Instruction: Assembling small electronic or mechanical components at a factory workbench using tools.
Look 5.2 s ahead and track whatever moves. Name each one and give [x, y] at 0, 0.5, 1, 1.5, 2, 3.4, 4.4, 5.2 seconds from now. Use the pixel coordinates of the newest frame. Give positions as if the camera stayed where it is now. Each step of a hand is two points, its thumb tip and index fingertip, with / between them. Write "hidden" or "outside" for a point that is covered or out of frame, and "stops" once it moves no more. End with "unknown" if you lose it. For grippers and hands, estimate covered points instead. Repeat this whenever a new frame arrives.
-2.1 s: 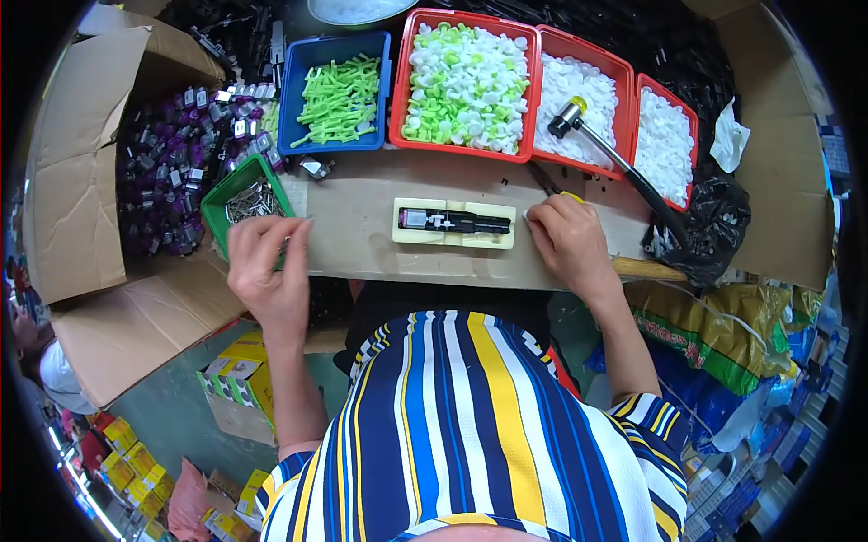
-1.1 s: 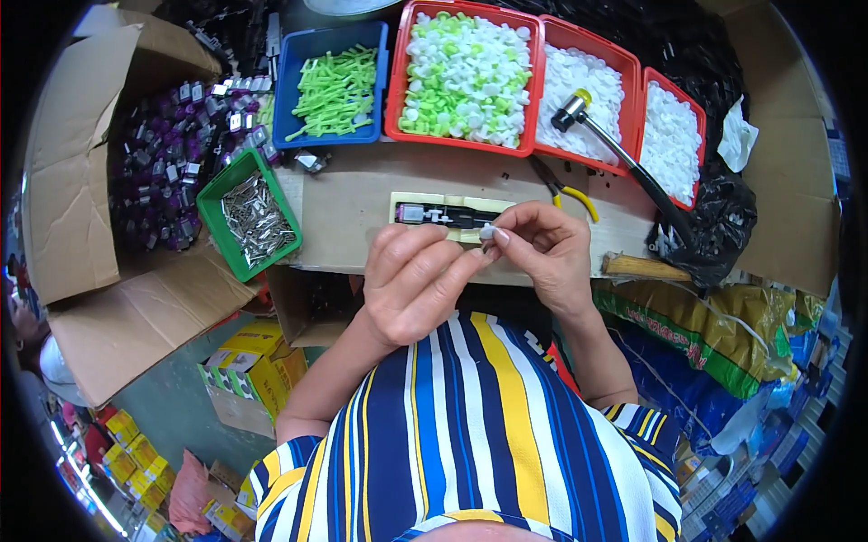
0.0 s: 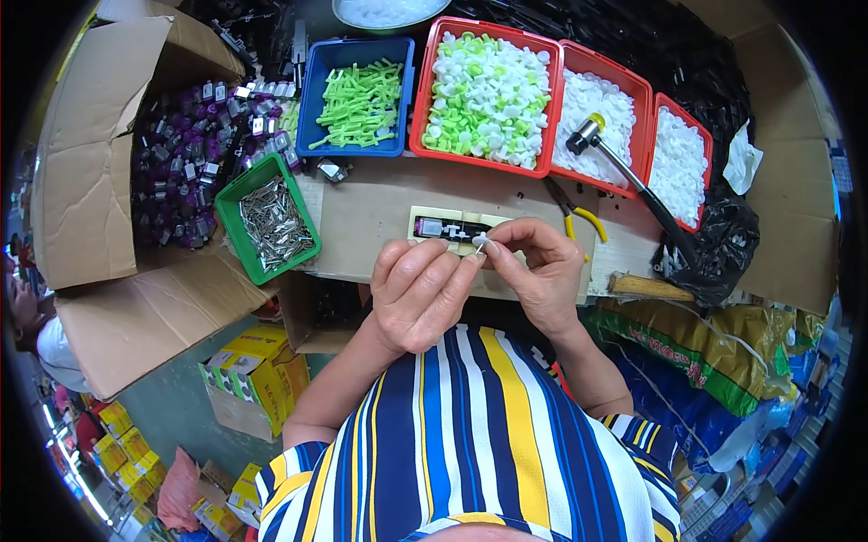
small white plastic gear: [480, 240] [481, 244] [478, 258] [472, 254] [475, 254] [475, 234] [474, 233] [485, 226]
left hand: [465, 264]/[474, 256] [468, 267]/[469, 257] [476, 268]/[472, 242] [479, 273]/[475, 238] [482, 275]/[479, 238] [462, 270]/[465, 250] [467, 265]/[468, 241] [457, 261]/[464, 245]
right hand: [488, 249]/[487, 237] [492, 256]/[492, 245] [496, 267]/[491, 259] [484, 266]/[482, 254] [486, 263]/[485, 249] [486, 242]/[486, 234] [488, 238]/[488, 226] [500, 238]/[498, 227]

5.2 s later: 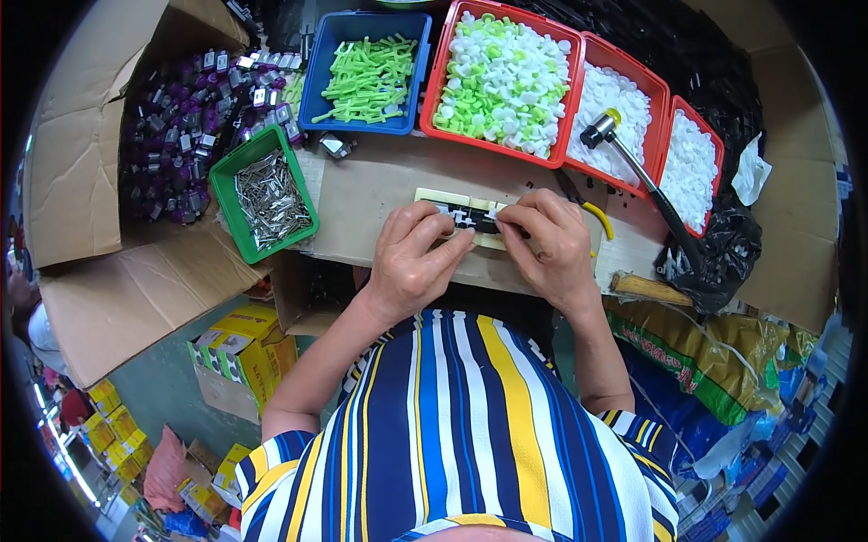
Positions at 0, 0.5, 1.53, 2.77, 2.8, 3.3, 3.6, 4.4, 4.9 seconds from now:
small white plastic gear: [492, 214] [477, 243] [475, 220] stops
left hand: [460, 248]/[469, 232] [472, 261]/[479, 223] [463, 252]/[474, 229] [464, 247]/[475, 231] [465, 247]/[475, 230] [463, 246]/[474, 228] [463, 246]/[474, 232] [419, 217]/[432, 201] [358, 89]/[357, 80]
right hand: [506, 227]/[506, 216] [494, 252]/[490, 242] [494, 232]/[494, 222] [500, 228]/[493, 213] [503, 227]/[496, 212] [496, 229]/[493, 216] [585, 224]/[584, 210] [659, 264]/[672, 255] [640, 253]/[644, 244]

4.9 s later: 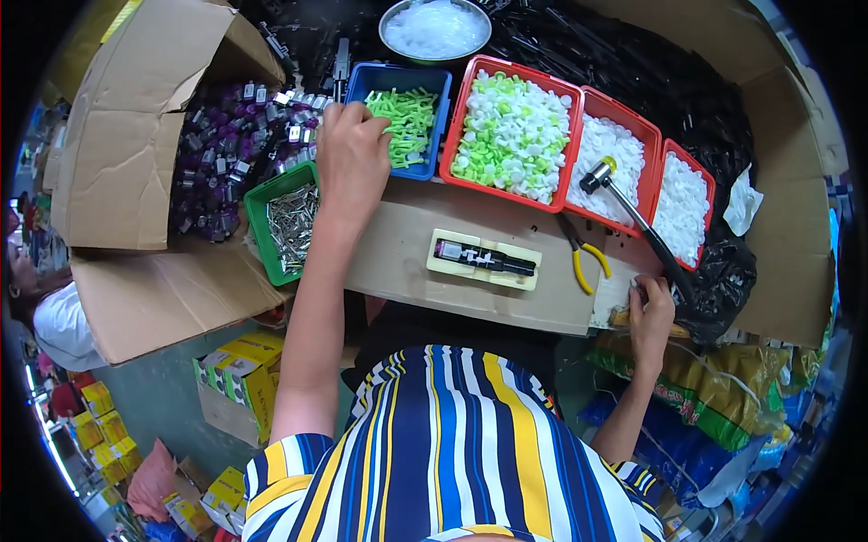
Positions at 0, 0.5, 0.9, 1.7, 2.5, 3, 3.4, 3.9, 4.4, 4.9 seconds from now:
green plastic rod: hidden hidden [400, 60] [437, 40] [485, 199] [493, 213] [492, 221] [490, 229] [492, 240] [498, 243]
gray tube-shaped part: hidden hidden [607, 259] [594, 251] [530, 208] [530, 219] [522, 227] [512, 237] [511, 244] [518, 249]
left hand: [386, 136]/[386, 127] [414, 139]/[411, 135] [396, 67]/[393, 63] [427, 40]/[419, 34] [466, 206]/[462, 188] [482, 217]/[480, 209] [480, 217]/[475, 200] [480, 223]/[480, 220] [485, 228]/[488, 226] [489, 245]/[490, 235]
right hand: [638, 290]/[642, 282] [626, 278]/[630, 266] [608, 267]/[614, 256] [598, 257]/[604, 247] [542, 220]/[551, 200] [540, 233]/[548, 214] unknown

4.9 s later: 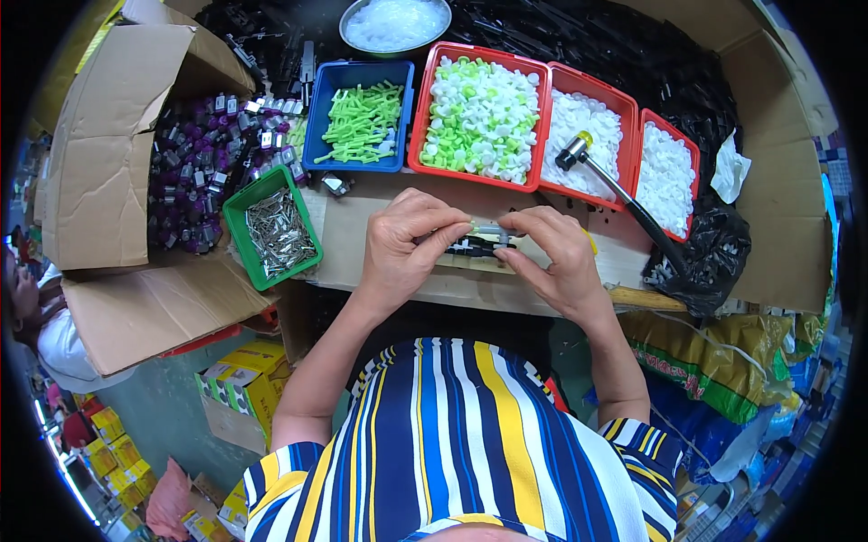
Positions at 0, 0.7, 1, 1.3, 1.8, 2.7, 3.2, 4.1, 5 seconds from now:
green plastic rod: [473, 228] [473, 237] [477, 243] [477, 245] [469, 245] [472, 253] [481, 247] hidden hidden
gray tube-shaped part: [494, 232] [501, 243] [502, 249] [501, 251] [492, 249] stops
left hand: [464, 230]/[464, 220] [456, 257]/[460, 235] [455, 275]/[461, 257] [457, 273]/[459, 255] [457, 274]/[461, 254] [455, 271]/[459, 254] [472, 252]/[472, 240] [474, 247]/[476, 238] [467, 254]/[471, 233]
right hand: [504, 255]/[506, 223] [511, 265]/[516, 238] [513, 270]/[519, 244] [510, 270]/[517, 245] [503, 269]/[507, 238] [505, 267]/[508, 247] stops

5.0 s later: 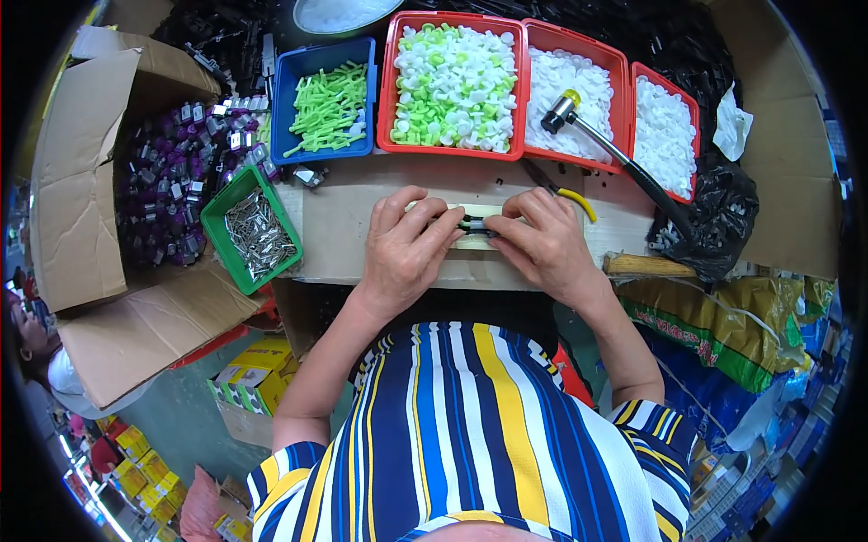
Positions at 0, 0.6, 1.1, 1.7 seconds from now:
left hand: [455, 234]/[456, 212] [443, 240]/[446, 212] [394, 225]/[393, 202] [397, 162]/[424, 131]
right hand: [500, 242]/[494, 223] [616, 113]/[615, 85] [606, 9]/[602, 1] [524, 153]/[521, 124]

